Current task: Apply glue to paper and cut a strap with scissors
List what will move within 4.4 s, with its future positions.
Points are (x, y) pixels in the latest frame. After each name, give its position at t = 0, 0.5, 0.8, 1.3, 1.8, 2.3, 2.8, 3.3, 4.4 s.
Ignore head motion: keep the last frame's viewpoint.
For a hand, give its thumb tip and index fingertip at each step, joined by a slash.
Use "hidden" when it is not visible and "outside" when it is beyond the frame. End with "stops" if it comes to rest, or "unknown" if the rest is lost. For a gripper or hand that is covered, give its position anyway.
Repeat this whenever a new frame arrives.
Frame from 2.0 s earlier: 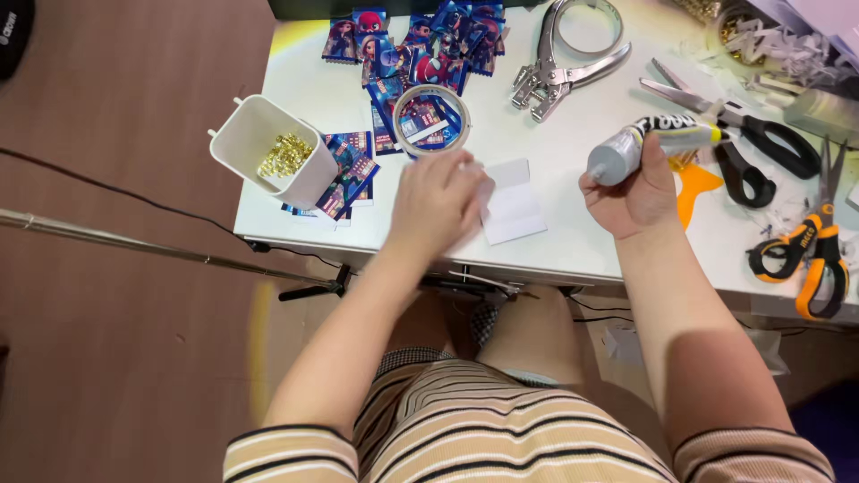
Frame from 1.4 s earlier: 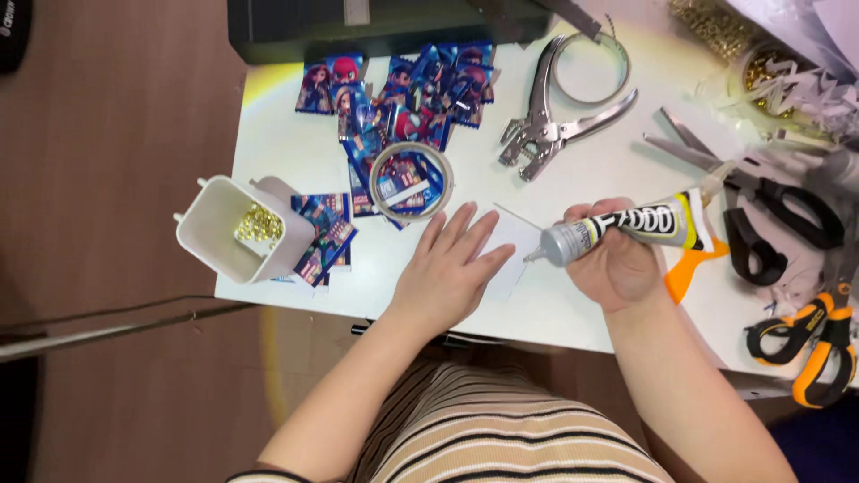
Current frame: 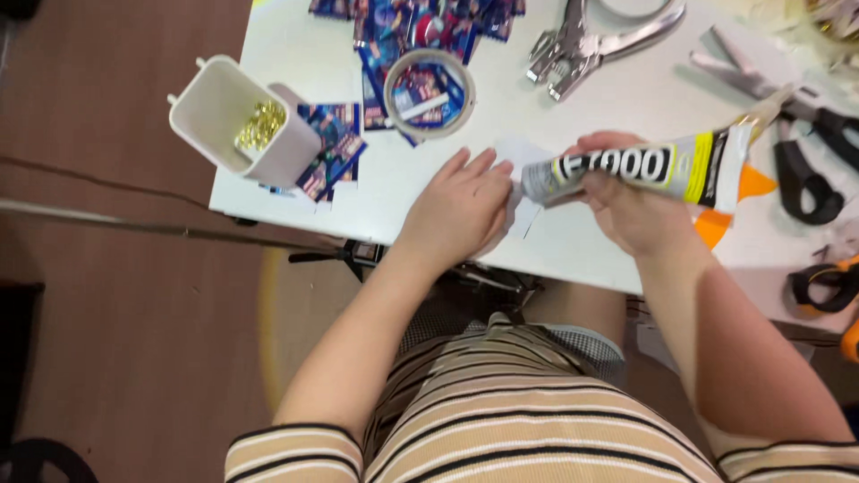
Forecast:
E7000 glue tube: (634, 169) (619, 170) (651, 142) (653, 146) (672, 151) (578, 149) (576, 143) (571, 144) (587, 163)
folded white paper wrapper: (514, 185) (502, 195) (489, 208) (485, 213) (486, 213) (462, 224) (469, 217) (458, 227) (483, 195)
left hand: (507, 199)/(505, 187) (494, 196)/(493, 189) (472, 188)/(484, 168) (479, 190)/(485, 158) (474, 185)/(487, 171) (461, 175)/(457, 183) (248, 275)/(259, 268) (439, 266)/(445, 254) (486, 206)/(500, 183)
right hand: (583, 177)/(585, 135) (560, 189)/(569, 144) (607, 161)/(607, 120) (628, 152)/(607, 124) (667, 147)/(641, 122) (597, 132)/(513, 158) (595, 128)/(514, 165) (587, 132)/(494, 173) (537, 197)/(543, 161)

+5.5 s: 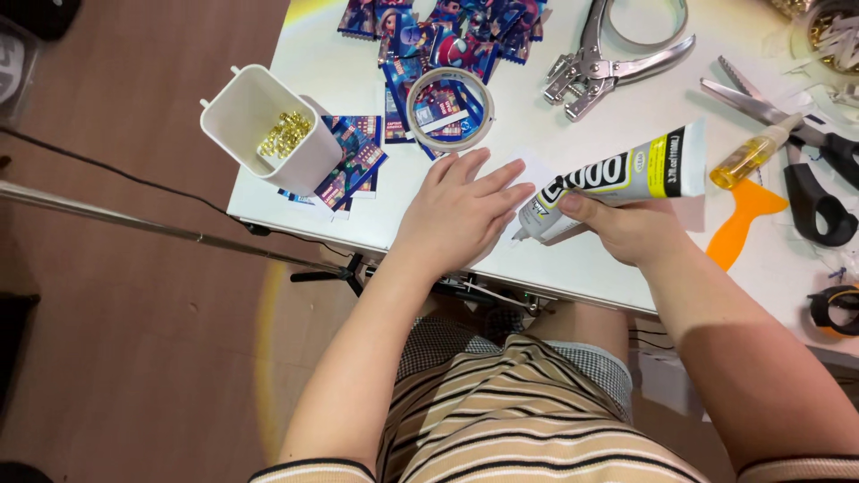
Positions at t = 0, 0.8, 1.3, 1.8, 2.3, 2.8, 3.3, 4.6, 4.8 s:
E7000 glue tube: (615, 181) (610, 179) (614, 173) (619, 168) (629, 166) (633, 157) (637, 156) (657, 141) (662, 138)
right hand: (552, 211)/(560, 183) (566, 213)/(577, 176) (553, 207)/(572, 175) (563, 196)/(580, 170) (583, 186)/(595, 165) (590, 179)/(598, 157) (590, 176)/(602, 154) (608, 156)/(622, 144) (612, 152)/(627, 140)

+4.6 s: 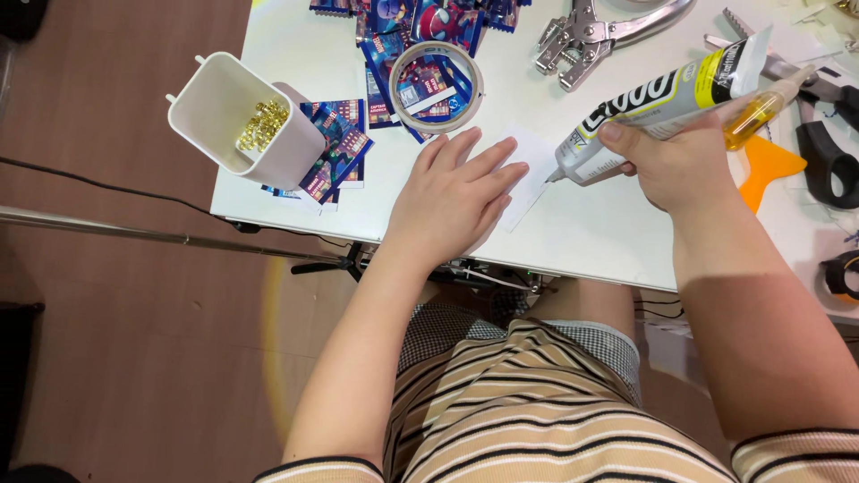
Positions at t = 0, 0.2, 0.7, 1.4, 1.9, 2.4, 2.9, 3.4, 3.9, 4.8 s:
E7000 glue tube: (658, 107) (664, 103) (672, 95) (681, 90) (683, 90) (681, 107) (623, 147) (635, 136) (660, 114) (689, 92)
right hand: (606, 126)/(621, 113) (610, 122)/(625, 108) (620, 112)/(638, 91) (631, 104)/(656, 76) (633, 104)/(654, 83) (615, 132)/(639, 101) (560, 181)/(574, 149) (568, 167)/(586, 136) (604, 134)/(621, 113) (633, 109)/(658, 77)

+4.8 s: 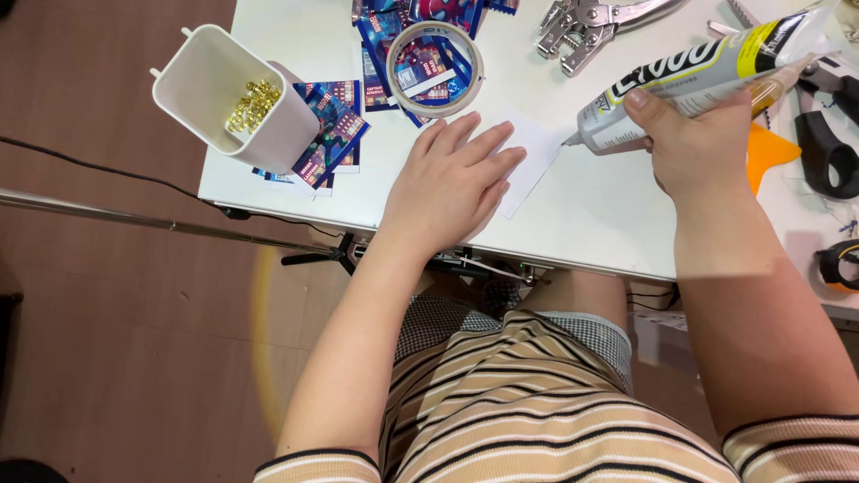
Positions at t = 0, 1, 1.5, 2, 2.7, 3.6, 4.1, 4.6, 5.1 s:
E7000 glue tube: (691, 78) (672, 94) (674, 94) (725, 104) (758, 60) (752, 50) (750, 48) (750, 47) (760, 43)
folded white paper wrapper: (515, 162) (512, 161) (512, 161) (514, 160) (516, 157) (551, 103) (553, 105) (559, 81) (558, 67)
left hand: (505, 180)/(519, 153) (504, 179)/(519, 151) (505, 180)/(519, 152) (505, 180)/(520, 151) (510, 168)/(521, 144) (520, 85)/(535, 85) (534, 97)/(557, 95) (531, 61)/(529, 22) (599, 59)/(589, 31)
right hand: (634, 94)/(659, 63) (613, 113)/(639, 83) (614, 112)/(643, 80) (667, 99)/(703, 73) (744, 46)/(716, 42) (740, 35)/(707, 35) (735, 34)/(703, 43) (734, 32)/(706, 34) (747, 29)/(698, 46)

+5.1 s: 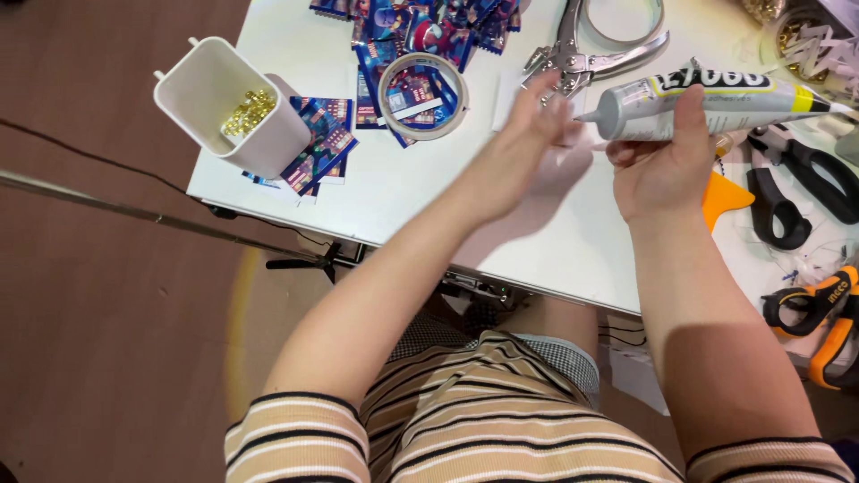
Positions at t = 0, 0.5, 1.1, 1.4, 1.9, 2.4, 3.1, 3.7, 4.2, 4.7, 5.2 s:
E7000 glue tube: (709, 103) (708, 101) (703, 105) (707, 104) (708, 104) (709, 104) (703, 101) (713, 117) (667, 199) (640, 211) (642, 211)
paper wrapper with blue print and white back: (409, 93) (409, 93) (409, 93) (410, 87) (422, 95) (375, 63) (494, 233) (522, 215) stops
left hand: (556, 104)/(559, 78) outside (362, 77)/(360, 67) (365, 73)/(359, 32) (366, 62)/(365, 57) (323, 30)/(337, 23) (451, 237)/(458, 236) (501, 223)/(518, 209) (511, 236)/(531, 213) stops
right hand: (696, 90)/(659, 100) (717, 88)/(668, 96) (710, 92)/(659, 101) (708, 91)/(657, 99) (706, 89)/(659, 95) (705, 88)/(659, 95) (705, 92)/(654, 103) (705, 110)/(667, 122) (626, 204)/(665, 166) (584, 221)/(614, 185) (586, 216)/(617, 192)

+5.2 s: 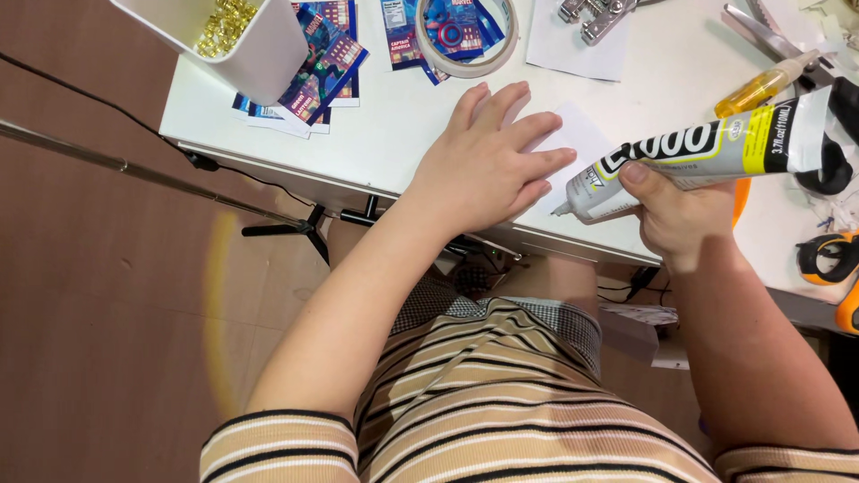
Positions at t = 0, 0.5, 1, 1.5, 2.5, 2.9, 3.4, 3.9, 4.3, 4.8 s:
E7000 glue tube: (695, 154) (695, 153) (692, 152) (695, 152) (711, 144) (718, 140) (730, 135) (738, 129) (740, 125) (745, 123)
right hand: (630, 162)/(666, 134) (629, 158)/(652, 133) (630, 163)/(644, 148) (633, 160)/(651, 148) (644, 151)/(677, 128) (653, 145)/(694, 116) (672, 134)/(738, 95) (688, 123)/(734, 97) (700, 115)/(736, 93) (708, 116)/(740, 99)

